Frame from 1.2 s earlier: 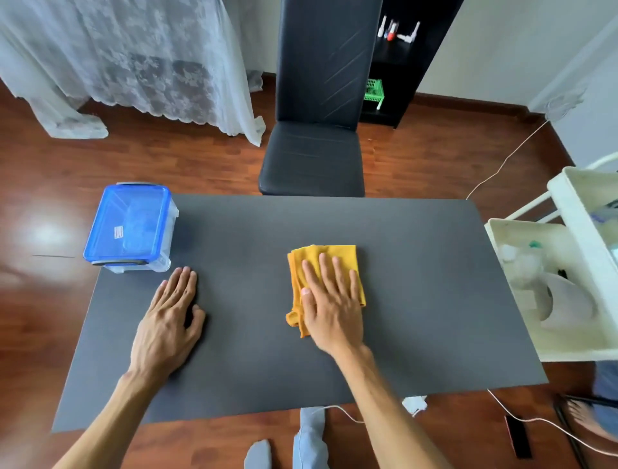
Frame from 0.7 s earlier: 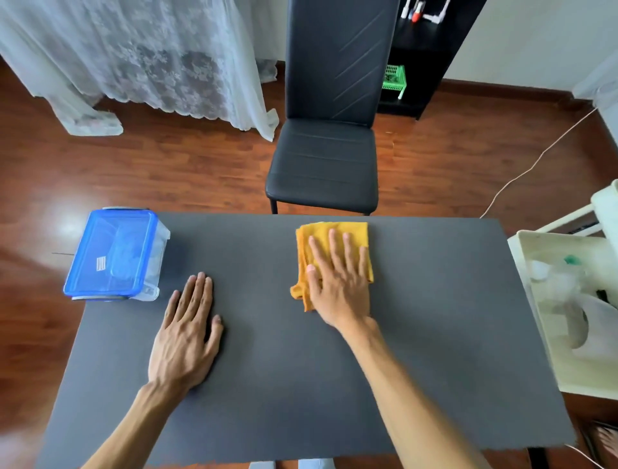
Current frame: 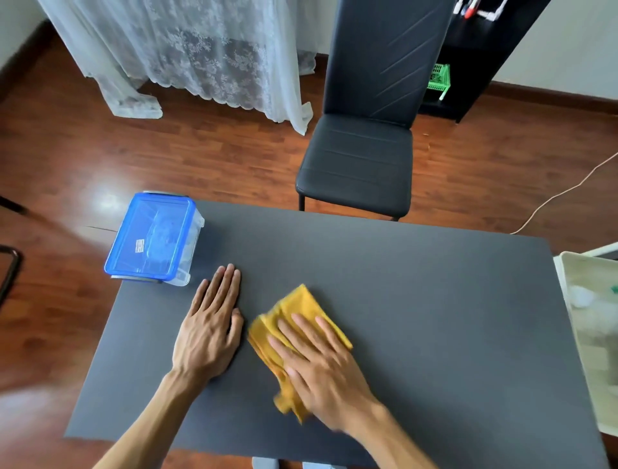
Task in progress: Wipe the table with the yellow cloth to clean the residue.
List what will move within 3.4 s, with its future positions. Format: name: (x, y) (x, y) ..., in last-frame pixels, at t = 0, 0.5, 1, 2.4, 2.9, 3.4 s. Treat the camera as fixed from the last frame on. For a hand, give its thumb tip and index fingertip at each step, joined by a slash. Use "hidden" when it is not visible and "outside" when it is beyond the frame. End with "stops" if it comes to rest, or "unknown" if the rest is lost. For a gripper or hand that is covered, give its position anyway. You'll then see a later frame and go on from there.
yellow cloth: (296, 348) (297, 369) (273, 312) (349, 399) (240, 466) outside
left hand: (234, 308)/(234, 272) (226, 312)/(228, 276) (173, 359)/(174, 319) (322, 349)/(331, 337) (187, 444)/(202, 426) (23, 450)/(37, 442)
right hand: (291, 362)/(276, 332) (286, 386)/(272, 353) (257, 323)/(258, 290) (378, 369)/(383, 366) (290, 449)/(284, 453) (136, 452)/(135, 442)

